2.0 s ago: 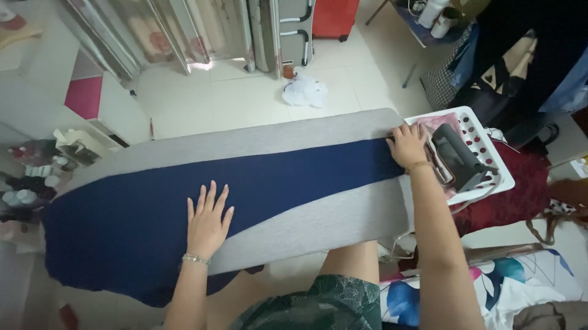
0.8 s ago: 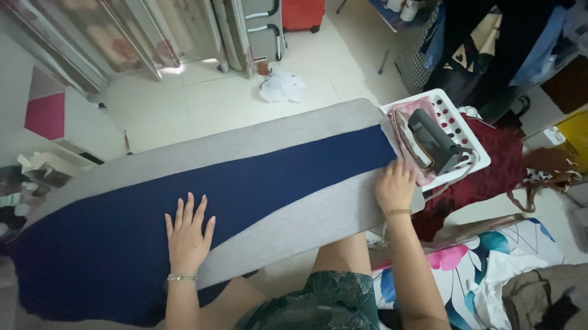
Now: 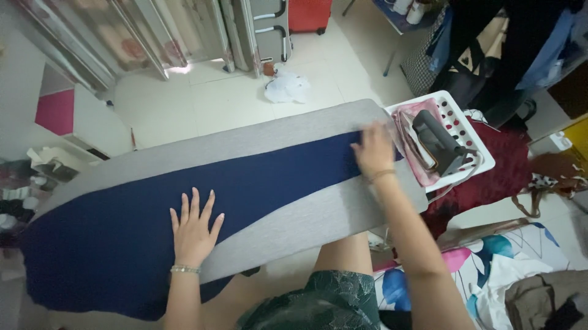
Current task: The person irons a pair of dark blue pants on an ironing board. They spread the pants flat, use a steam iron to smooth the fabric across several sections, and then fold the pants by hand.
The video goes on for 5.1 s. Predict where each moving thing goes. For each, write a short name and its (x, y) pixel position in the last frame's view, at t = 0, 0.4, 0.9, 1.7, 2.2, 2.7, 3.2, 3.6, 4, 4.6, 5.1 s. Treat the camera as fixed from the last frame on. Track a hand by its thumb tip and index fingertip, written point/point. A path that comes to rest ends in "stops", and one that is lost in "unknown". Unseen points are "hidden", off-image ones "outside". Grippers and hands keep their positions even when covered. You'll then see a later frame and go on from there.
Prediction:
left hand: (222, 214)/(213, 193) (223, 214)/(214, 192) (223, 213)/(214, 192) (241, 190)/(244, 173) (241, 188)/(241, 169) (241, 189)/(241, 170) (163, 208)/(156, 191) (60, 229)/(23, 225) (42, 229)/(13, 235) (39, 238)/(27, 248) (38, 235)/outside
right hand: (352, 145)/(364, 126) (248, 201)/(240, 178) (358, 137)/(366, 122) (326, 148)/(326, 136) (350, 143)/(364, 125) (342, 163)/(354, 140) (342, 163)/(347, 145) stops

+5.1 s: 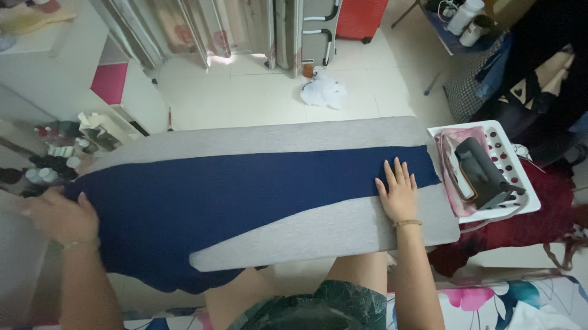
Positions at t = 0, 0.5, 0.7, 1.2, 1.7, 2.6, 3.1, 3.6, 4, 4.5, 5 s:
grey steam iron: (474, 171) (474, 171) (474, 171) (474, 171) (479, 170) (344, 181) (409, 173) (443, 187) (453, 203) (422, 171) (439, 185)
left hand: (81, 197)/(49, 192) (203, 181)/(203, 170) (225, 180)/(225, 165) (287, 194)/(278, 173) stops
right hand: (376, 179)/(386, 161) (376, 179)/(384, 163) (376, 180)/(384, 163) (378, 173)/(392, 158) (470, 163)/(488, 156) (337, 167)/(356, 168) (410, 153)/(429, 162) (444, 165)/(464, 178) (452, 188)/(474, 200) (423, 152)/(442, 159) (435, 174)/(456, 180)

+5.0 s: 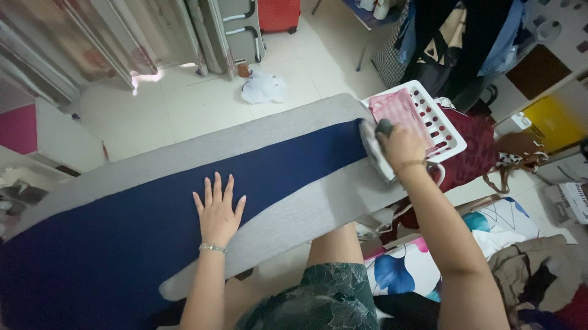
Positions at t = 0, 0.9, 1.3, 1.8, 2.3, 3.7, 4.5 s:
grey steam iron: (381, 148) (357, 163) (398, 172) (433, 213) (451, 211) (451, 215) (466, 196)
dark blue pants: (165, 220) (165, 220) (165, 220) (165, 220) (165, 220) (186, 205) (190, 201)
left hand: (244, 196)/(231, 177) (237, 195)/(218, 175) (245, 197)/(229, 175) (335, 172)/(339, 154) (356, 153)/(362, 145) (354, 125)/(349, 119) (369, 159)/(369, 127)
right hand: (374, 140)/(393, 140) (351, 155)/(371, 156) (396, 159)/(415, 164) (438, 200)/(453, 214) (453, 203)/(467, 221) (455, 208)/(467, 221) (466, 189)/(480, 200)

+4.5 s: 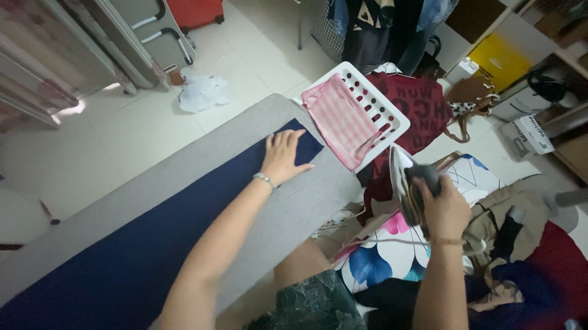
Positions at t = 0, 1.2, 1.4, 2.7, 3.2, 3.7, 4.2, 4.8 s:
grey steam iron: (415, 187) (351, 177) (357, 179) (350, 177) (395, 213) (402, 195) (233, 218) (210, 184)
left hand: (312, 165)/(303, 131) (256, 152)/(252, 143) (254, 152)/(252, 142) (257, 152)/(256, 148) (308, 167)/(308, 141) (325, 314)/(330, 299) (169, 296)/(162, 278) (155, 290)/(130, 277)
right hand: (414, 179)/(431, 186) (346, 165)/(368, 166) (353, 170)/(374, 171) (345, 165)/(366, 168) (397, 202)/(416, 216) (403, 191)/(424, 203) (229, 222)/(240, 199) (194, 174)/(210, 164)

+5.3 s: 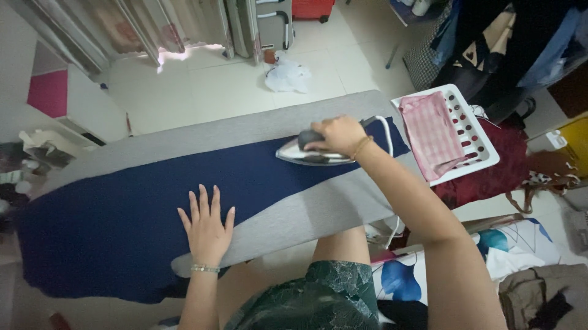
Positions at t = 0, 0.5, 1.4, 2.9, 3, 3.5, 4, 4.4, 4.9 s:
grey steam iron: (315, 149) (317, 152) (268, 187) (201, 211) (191, 195) (175, 181) (205, 168) (215, 192) (231, 160)
left hand: (232, 209)/(216, 189) (233, 208)/(218, 188) (147, 239)/(138, 228) (106, 250)/(94, 235) (105, 251)/(92, 234) (98, 255)/(81, 237) (117, 212)/(119, 198) (131, 195)/(135, 180) (130, 196)/(135, 181)
right hand: (306, 149)/(314, 131) (309, 155)/(321, 138) (262, 198)/(263, 175) (197, 213)/(195, 192) (181, 194)/(190, 174) (159, 181)/(173, 166) (209, 172)/(210, 153) (210, 192)/(211, 171) (223, 159)/(231, 141)

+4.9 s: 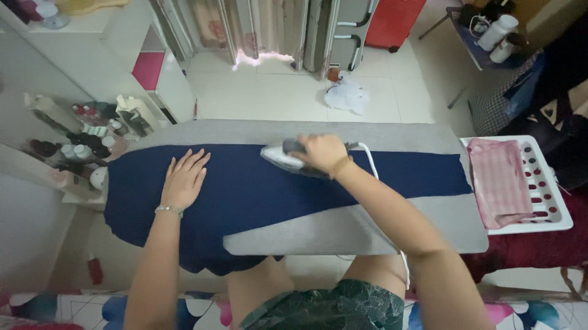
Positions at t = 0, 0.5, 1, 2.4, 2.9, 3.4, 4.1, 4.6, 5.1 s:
grey steam iron: (298, 159) (330, 163) (345, 190) (245, 202) (174, 208) (163, 186) (156, 174) (175, 180) (161, 162)
left hand: (205, 169)/(210, 157) (204, 168)/(209, 157) (204, 168)/(209, 156) (221, 256)/(215, 252) (110, 239)/(89, 245) (111, 220)/(112, 226) (77, 228)/(87, 235) (90, 218)/(99, 223) (101, 207)/(105, 209)
right hand: (292, 155)/(302, 141) (324, 158)/(341, 148) (344, 190)/(356, 177) (237, 203)/(252, 186) (161, 210)/(172, 194) (149, 183)/(161, 171) (145, 169)/(153, 155) (164, 177)/(174, 163) (153, 151)/(162, 149)

